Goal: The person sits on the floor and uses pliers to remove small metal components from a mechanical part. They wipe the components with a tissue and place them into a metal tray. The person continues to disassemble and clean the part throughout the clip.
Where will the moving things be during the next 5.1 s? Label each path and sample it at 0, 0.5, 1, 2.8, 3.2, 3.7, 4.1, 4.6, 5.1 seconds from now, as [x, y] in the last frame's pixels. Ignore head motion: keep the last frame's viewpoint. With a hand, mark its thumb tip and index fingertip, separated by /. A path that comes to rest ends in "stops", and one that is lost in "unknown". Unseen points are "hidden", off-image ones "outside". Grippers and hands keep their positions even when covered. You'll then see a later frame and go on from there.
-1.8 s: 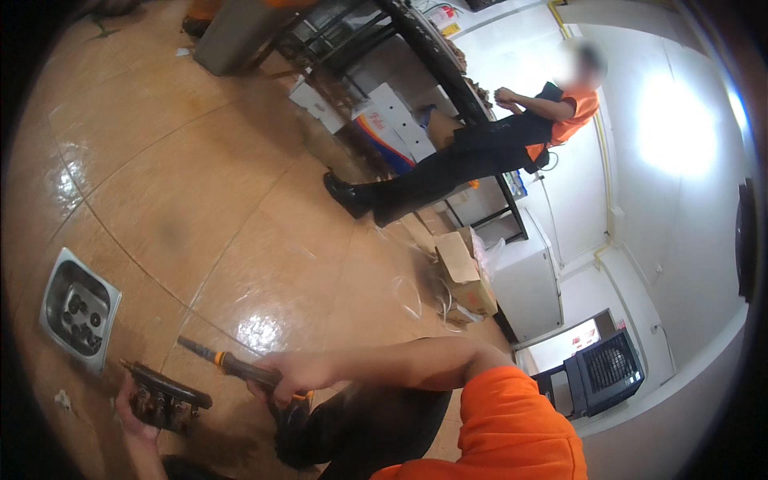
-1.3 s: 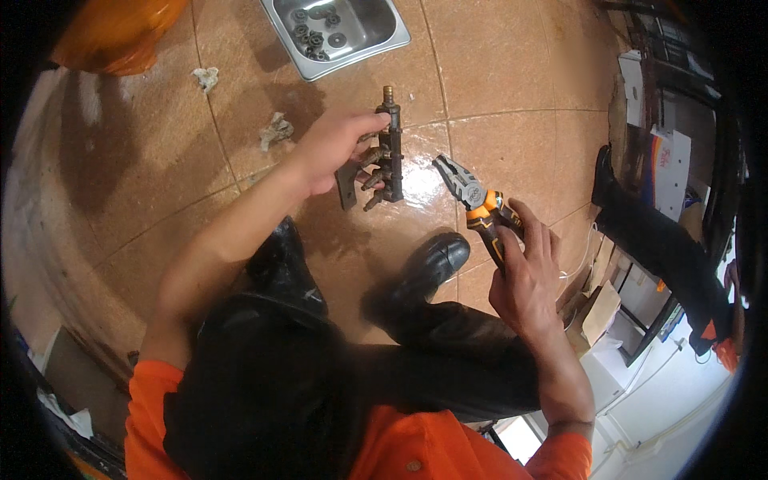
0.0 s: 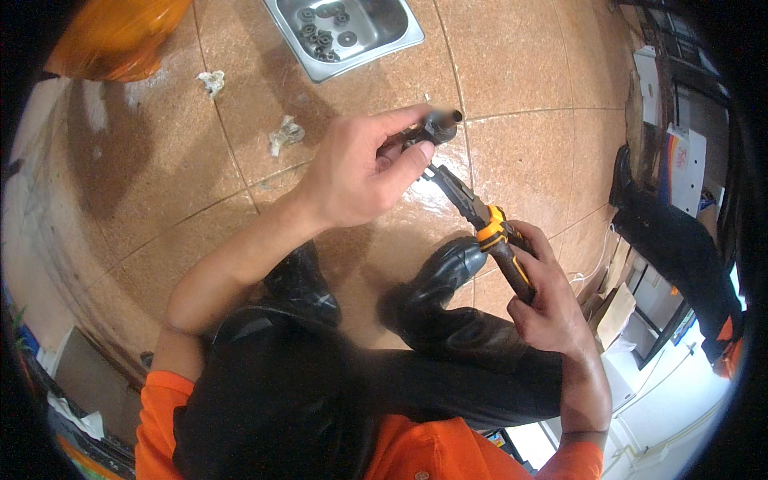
dark metal gas valve manifold: [430, 132] [435, 137] [429, 157] [420, 182] [438, 163] [429, 169] [414, 128] [411, 190] [415, 192]
orange and black pliers: [490, 226] [485, 240] [470, 267] [502, 225] [485, 265] [475, 286] [511, 240] [513, 223] [504, 228]
left hand: [426, 148]/[430, 119] [423, 158]/[435, 121] [412, 172]/[443, 133] [437, 162]/[425, 171] [421, 159]/[439, 150] [401, 167]/[435, 137] [395, 107]/[420, 92] [418, 151]/[422, 155] [426, 158]/[429, 172]
right hand: [521, 303]/[500, 242] [516, 304]/[500, 255] [515, 368]/[448, 320] [538, 281]/[531, 251] [495, 325]/[495, 299] [521, 384]/[499, 354] [529, 305]/[515, 258] [557, 271]/[540, 242] [538, 283]/[529, 252]

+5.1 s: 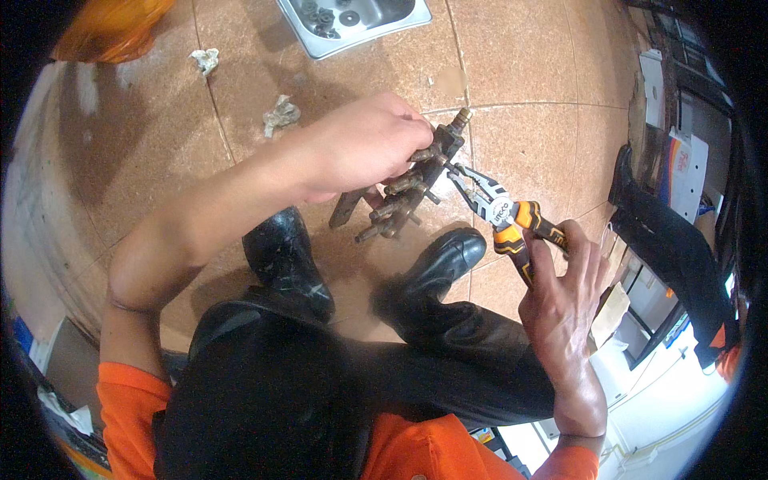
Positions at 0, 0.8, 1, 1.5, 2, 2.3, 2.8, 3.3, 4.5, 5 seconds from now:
dark metal gas valve manifold: [418, 178] [463, 133] [460, 155] [439, 147] [437, 145] [443, 146] [423, 138] [433, 163] [426, 136] [416, 157]
orange and black pliers: [509, 220] [491, 257] [490, 295] [487, 284] [483, 273] [479, 287] [555, 223] [533, 219] [532, 250] [533, 210]
left hand: [431, 142]/[432, 157] [412, 139]/[450, 109] [409, 162]/[449, 123] [406, 153]/[433, 123] [406, 154]/[435, 121] [402, 136]/[436, 98] [397, 91]/[429, 88] [431, 127]/[443, 139] [401, 74]/[424, 92] [410, 55]/[429, 115]
right hand: [542, 278]/[535, 245] [505, 352]/[500, 335] [526, 383]/[517, 373] [502, 379]/[492, 351] [526, 390]/[501, 360] [531, 399]/[477, 375] [571, 289]/[567, 242] [580, 280]/[568, 235] [539, 338]/[512, 280] [570, 277]/[562, 230]

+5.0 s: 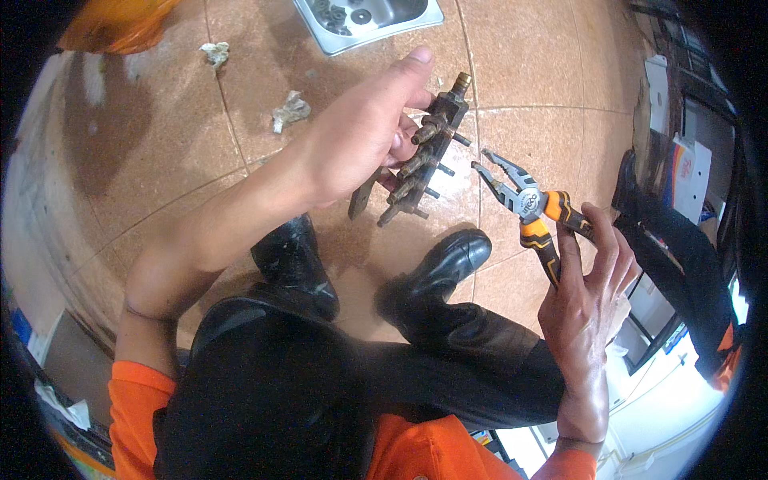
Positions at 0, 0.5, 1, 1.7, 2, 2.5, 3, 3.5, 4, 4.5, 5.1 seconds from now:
dark metal gas valve manifold: [426, 154] [424, 172] [423, 179] [460, 130] [466, 130] [468, 140] [410, 103] [397, 97] [401, 96] [392, 111] [401, 104]
orange and black pliers: [539, 210] [529, 211] [520, 217] [500, 256] [499, 261] [493, 264] [465, 246] [451, 234] [426, 214] [371, 171] [371, 171]
left hand: [423, 53]/[439, 113] [440, 67]/[445, 138] [449, 79]/[435, 142] [439, 112]/[462, 99] [450, 115]/[478, 93] [454, 136]/[472, 108] [377, 62]/[402, 43] [340, 50]/[378, 32] [334, 41]/[371, 27] [346, 44]/[368, 51] [366, 44]/[398, 53]
right hand: [575, 278]/[567, 231] [571, 276]/[564, 237] [560, 278]/[554, 245] [538, 335]/[474, 314] [549, 349]/[469, 338] [542, 377]/[456, 338] [485, 313]/[469, 257] [419, 182]/[419, 157] [496, 55]/[484, 18] [419, 73]/[379, 43] [416, 69]/[415, 55]

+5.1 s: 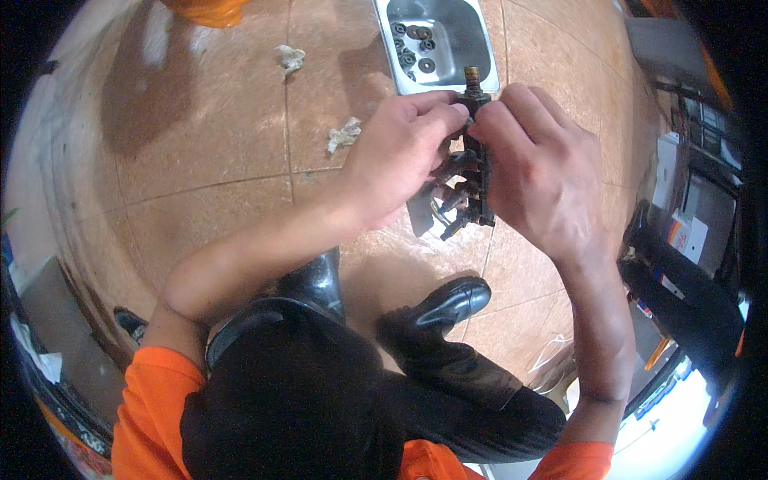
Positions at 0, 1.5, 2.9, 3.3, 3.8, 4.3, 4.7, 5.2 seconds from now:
dark metal gas valve manifold: [470, 166] [460, 104] [304, 55] [366, 94] [407, 101] [416, 87] [403, 93] [404, 125]
crumpled white tissue: [289, 58] [289, 58] [331, 57] [395, 109] [430, 114] [420, 129] [458, 114] [428, 130]
left hand: [457, 108]/[477, 123] [447, 117]/[444, 74] [263, 44]/[282, 13] [330, 71]/[347, 41] [386, 96]/[391, 69] [398, 106]/[402, 56] [377, 95]/[384, 65] [398, 95]/[404, 79]
right hand: [492, 142]/[497, 133] [479, 136]/[476, 147] [364, 69]/[363, 30] [390, 133]/[407, 82] [437, 136]/[435, 113] [430, 101]/[419, 127] [474, 103]/[469, 112] [435, 145]/[434, 124]

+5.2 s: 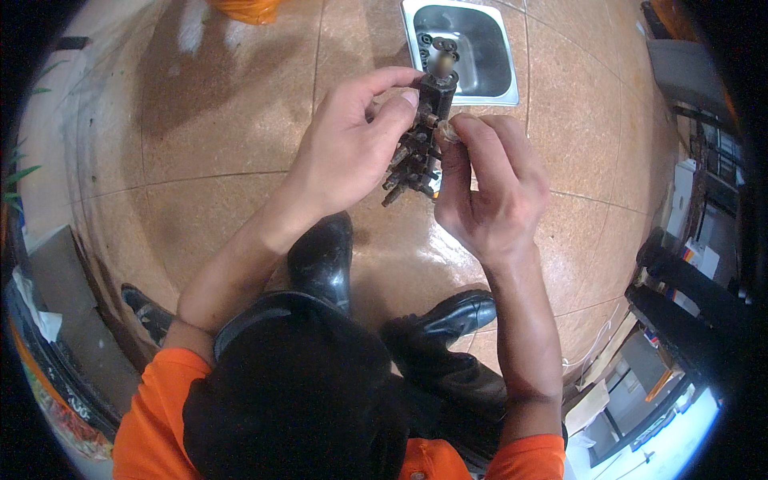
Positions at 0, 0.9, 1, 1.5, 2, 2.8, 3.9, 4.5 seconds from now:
dark metal gas valve manifold: [425, 126] [420, 120] [425, 128] [429, 130] [447, 119] [435, 126] [440, 133] [458, 115]
crumpled white tissue: [448, 132] [474, 142] [455, 141] [466, 128] [474, 127] [488, 126] [482, 150] hidden
left hand: [421, 96]/[428, 84] [414, 91]/[422, 74] [423, 93]/[432, 79] [430, 97]/[437, 83] [430, 106]/[439, 86] [388, 50]/[441, 75] [405, 56]/[452, 90] [416, 101]/[445, 84]
right hand: [454, 147]/[453, 126] [478, 146]/[473, 123] [470, 149]/[462, 126] [461, 144]/[467, 131] [466, 122]/[455, 134] [481, 135]/[486, 120] [469, 142]/[481, 132] [479, 120]/[460, 160]

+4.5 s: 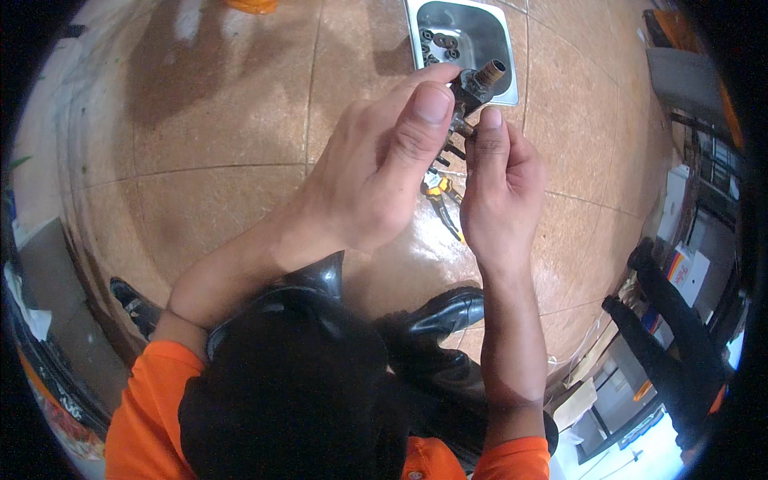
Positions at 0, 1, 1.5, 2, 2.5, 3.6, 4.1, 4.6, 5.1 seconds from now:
dark metal gas valve manifold: [466, 102] [438, 123] [434, 121] [433, 117] [438, 119] [439, 125] [452, 130] stops
crumpled white tissue: hidden [543, 182] [540, 182] [533, 184] [534, 184] [530, 188] [536, 197] [533, 198] [527, 194]
left hand: [430, 83]/[451, 72] [337, 25]/[417, 60] [339, 28]/[406, 54] [341, 31]/[402, 57] [344, 32]/[405, 57] [350, 46]/[402, 67] [368, 38]/[419, 68] [369, 40]/[421, 67] [370, 39]/[428, 66]
right hand: [484, 109]/[462, 149] [571, 141]/[548, 160] [569, 138]/[545, 159] [562, 138]/[539, 162] [561, 136]/[538, 160] [559, 138]/[534, 161] [560, 148]/[536, 166] [555, 151]/[531, 171] [546, 151]/[529, 160]

